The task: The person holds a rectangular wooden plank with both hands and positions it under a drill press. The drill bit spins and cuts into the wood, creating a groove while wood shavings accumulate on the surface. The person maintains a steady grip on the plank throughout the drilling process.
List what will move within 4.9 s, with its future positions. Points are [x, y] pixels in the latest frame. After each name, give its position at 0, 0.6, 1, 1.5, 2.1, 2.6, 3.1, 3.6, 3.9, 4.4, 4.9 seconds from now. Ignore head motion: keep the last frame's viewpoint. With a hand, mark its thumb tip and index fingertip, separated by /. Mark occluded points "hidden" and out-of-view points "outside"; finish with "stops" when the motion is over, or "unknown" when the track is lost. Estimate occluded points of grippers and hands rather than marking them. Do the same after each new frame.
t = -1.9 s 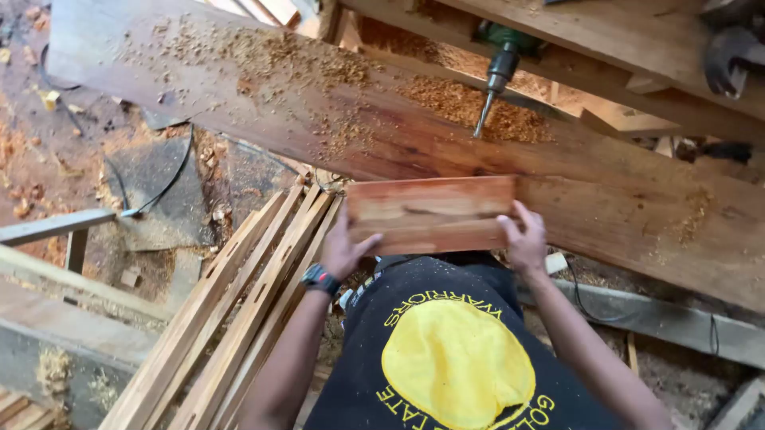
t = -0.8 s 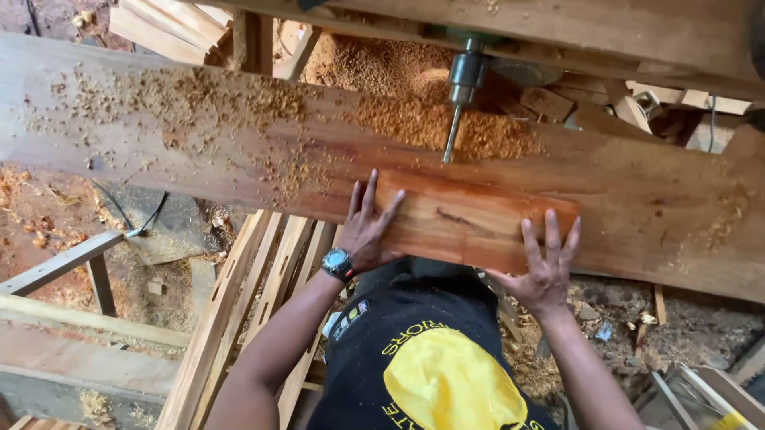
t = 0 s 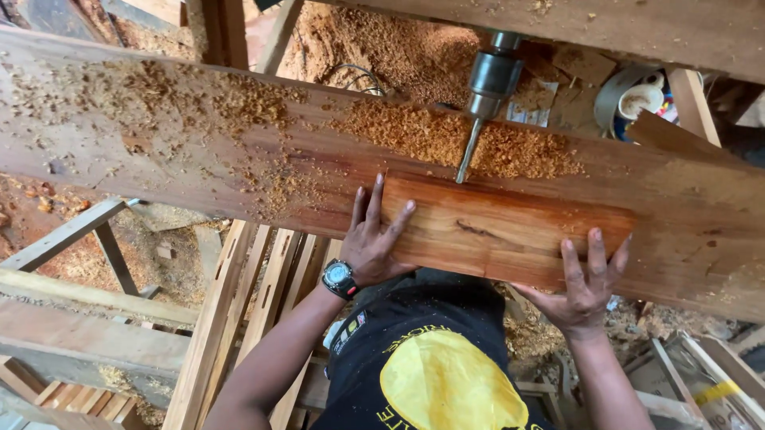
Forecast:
short reddish-brown wooden plank: [502, 234] [503, 225] [506, 220] [504, 219] [505, 217] [507, 213] [508, 208] [505, 212] [504, 213] [493, 223] [493, 216]
left hand: [426, 268]/[411, 204] [433, 267]/[414, 196] [433, 264]/[416, 191] [434, 265]/[416, 190] [435, 260]/[418, 187] [435, 260]/[418, 183] [435, 257]/[418, 176] [434, 262]/[447, 175] [427, 265]/[443, 182] [428, 273]/[430, 203] [445, 265]/[430, 192]
right hand: [509, 284]/[564, 244] [510, 279]/[568, 229] [510, 274]/[568, 222] [510, 275]/[568, 221] [511, 273]/[570, 219] [515, 273]/[570, 213] [513, 266]/[571, 208] [570, 237]/[640, 192] [586, 208]/[620, 193] [572, 212]/[607, 200] [572, 202]/[601, 188]

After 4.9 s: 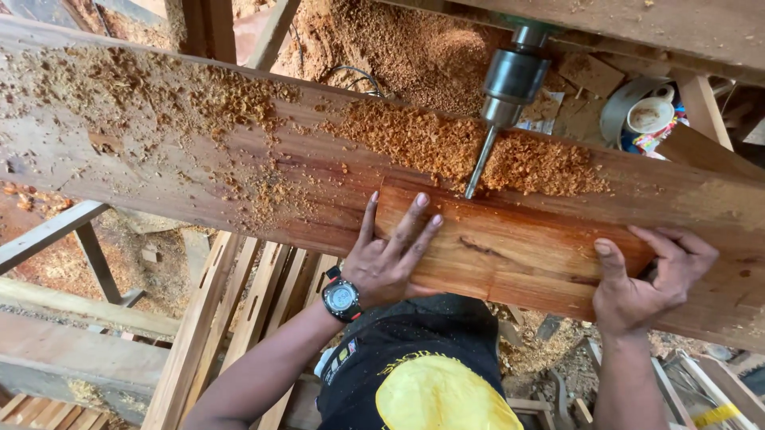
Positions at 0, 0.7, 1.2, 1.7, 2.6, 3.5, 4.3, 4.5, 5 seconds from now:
right hand: [600, 242]/[634, 226] [603, 238]/[635, 227] [605, 235]/[638, 224] [608, 230]/[643, 221] [601, 241]/[673, 239] [595, 240]/[629, 228] [597, 233]/[626, 224] stops

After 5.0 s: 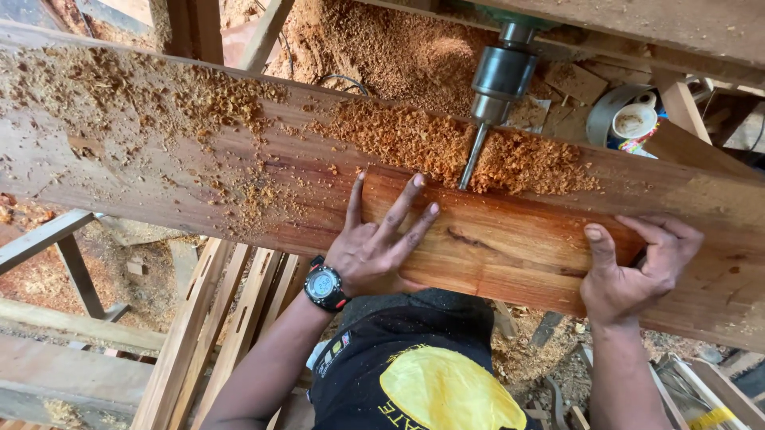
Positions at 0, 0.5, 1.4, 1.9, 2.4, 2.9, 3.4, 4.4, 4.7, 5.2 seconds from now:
short reddish-brown wooden plank: [495, 240] [498, 237] [482, 256] [486, 248] [486, 246] [487, 242] [489, 239] [475, 257] [475, 249] [477, 244]
left hand: [440, 291]/[436, 206] [439, 295]/[437, 199] [429, 309]/[424, 221] [431, 302]/[428, 215] [431, 299]/[428, 213] [434, 295]/[429, 209] [435, 292]/[431, 204] [421, 309]/[420, 223] [424, 305]/[418, 217] [425, 295]/[418, 210]
right hand: [593, 223]/[622, 217] [596, 219]/[627, 210] [574, 242]/[605, 233] [577, 234]/[609, 223] [581, 230]/[609, 223] [582, 226]/[610, 219] [585, 222]/[613, 218] [566, 245]/[593, 237] [569, 234]/[597, 226] [572, 227]/[599, 219]

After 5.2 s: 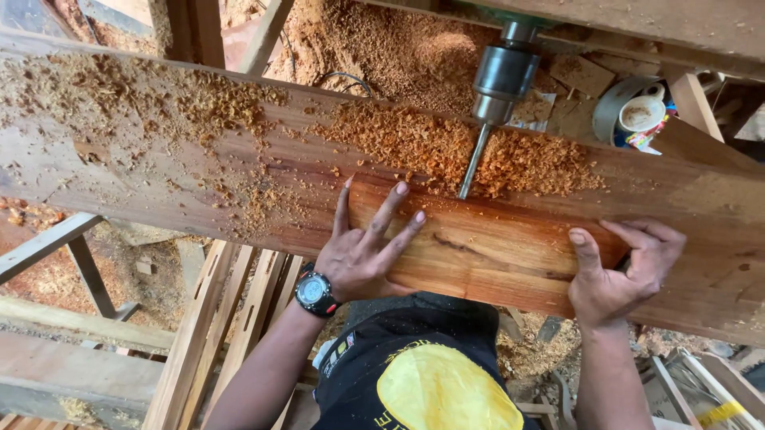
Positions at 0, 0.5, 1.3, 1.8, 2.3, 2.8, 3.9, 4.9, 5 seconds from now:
left hand: [430, 297]/[422, 213] [432, 299]/[424, 210] [431, 299]/[425, 202] [433, 290]/[428, 201] [418, 307]/[416, 221] [424, 301]/[416, 213] [422, 292]/[417, 205] [426, 289]/[420, 203] [420, 298]/[416, 210]
right hand: [577, 229]/[606, 220] [578, 226]/[608, 219] [583, 219]/[613, 215] [588, 213]/[621, 211] [566, 244]/[601, 241] [571, 230]/[606, 227] [574, 219]/[608, 220] [578, 215]/[626, 217] [573, 232]/[617, 226]

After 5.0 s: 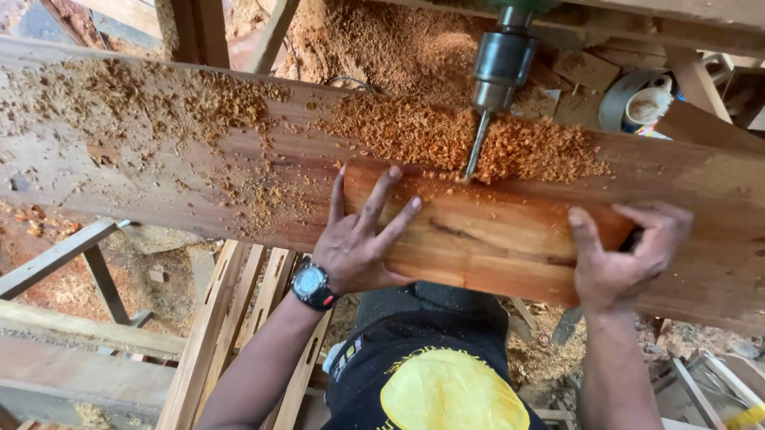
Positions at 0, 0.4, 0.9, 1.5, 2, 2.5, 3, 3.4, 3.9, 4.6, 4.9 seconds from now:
short reddish-brown wooden plank: [482, 233] [472, 240] [472, 236] [474, 232] [474, 227] [475, 223] [476, 220] [466, 242] [464, 234] stops
left hand: [425, 291]/[418, 201] [419, 300]/[413, 212] [417, 292]/[412, 208] [422, 291]/[411, 204] [422, 285]/[412, 198] [422, 280]/[413, 191] [422, 280]/[413, 187] [412, 296]/[407, 212] [410, 286]/[403, 204] [411, 288]/[406, 202] [414, 281]/[406, 199]
right hand: [577, 217]/[621, 210] [562, 225]/[600, 218] [561, 216]/[605, 210] [565, 210]/[596, 200] [566, 207]/[598, 198] [568, 202]/[603, 196] [571, 190]/[607, 190] [553, 228]/[589, 222] [553, 212]/[592, 206] [557, 210]/[594, 205] [557, 204]/[596, 203]

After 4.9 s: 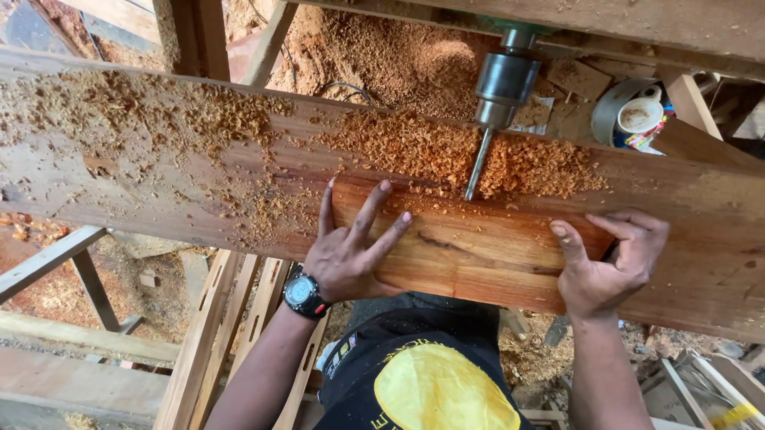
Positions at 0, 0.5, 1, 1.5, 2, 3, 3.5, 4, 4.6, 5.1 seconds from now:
short reddish-brown wooden plank: [467, 244] [469, 240] [471, 234] [469, 237] [458, 255] [460, 245] [463, 242] [464, 238] [467, 235] [450, 253]
left hand: [415, 295]/[409, 215] [417, 295]/[410, 210] [419, 294]/[410, 206] [419, 297]/[412, 204] [405, 307]/[401, 225] [417, 304]/[412, 220] [418, 304]/[416, 216] [419, 298]/[415, 214] [424, 299]/[415, 209] [409, 310]/[406, 225]
right hand: [558, 221]/[595, 220] [561, 221]/[599, 218] [565, 211]/[602, 208] [563, 211]/[602, 209] [543, 276]/[609, 251] [544, 269]/[601, 252] [545, 265]/[600, 252] [550, 258]/[606, 246] [554, 251]/[612, 238] [535, 281]/[579, 272]

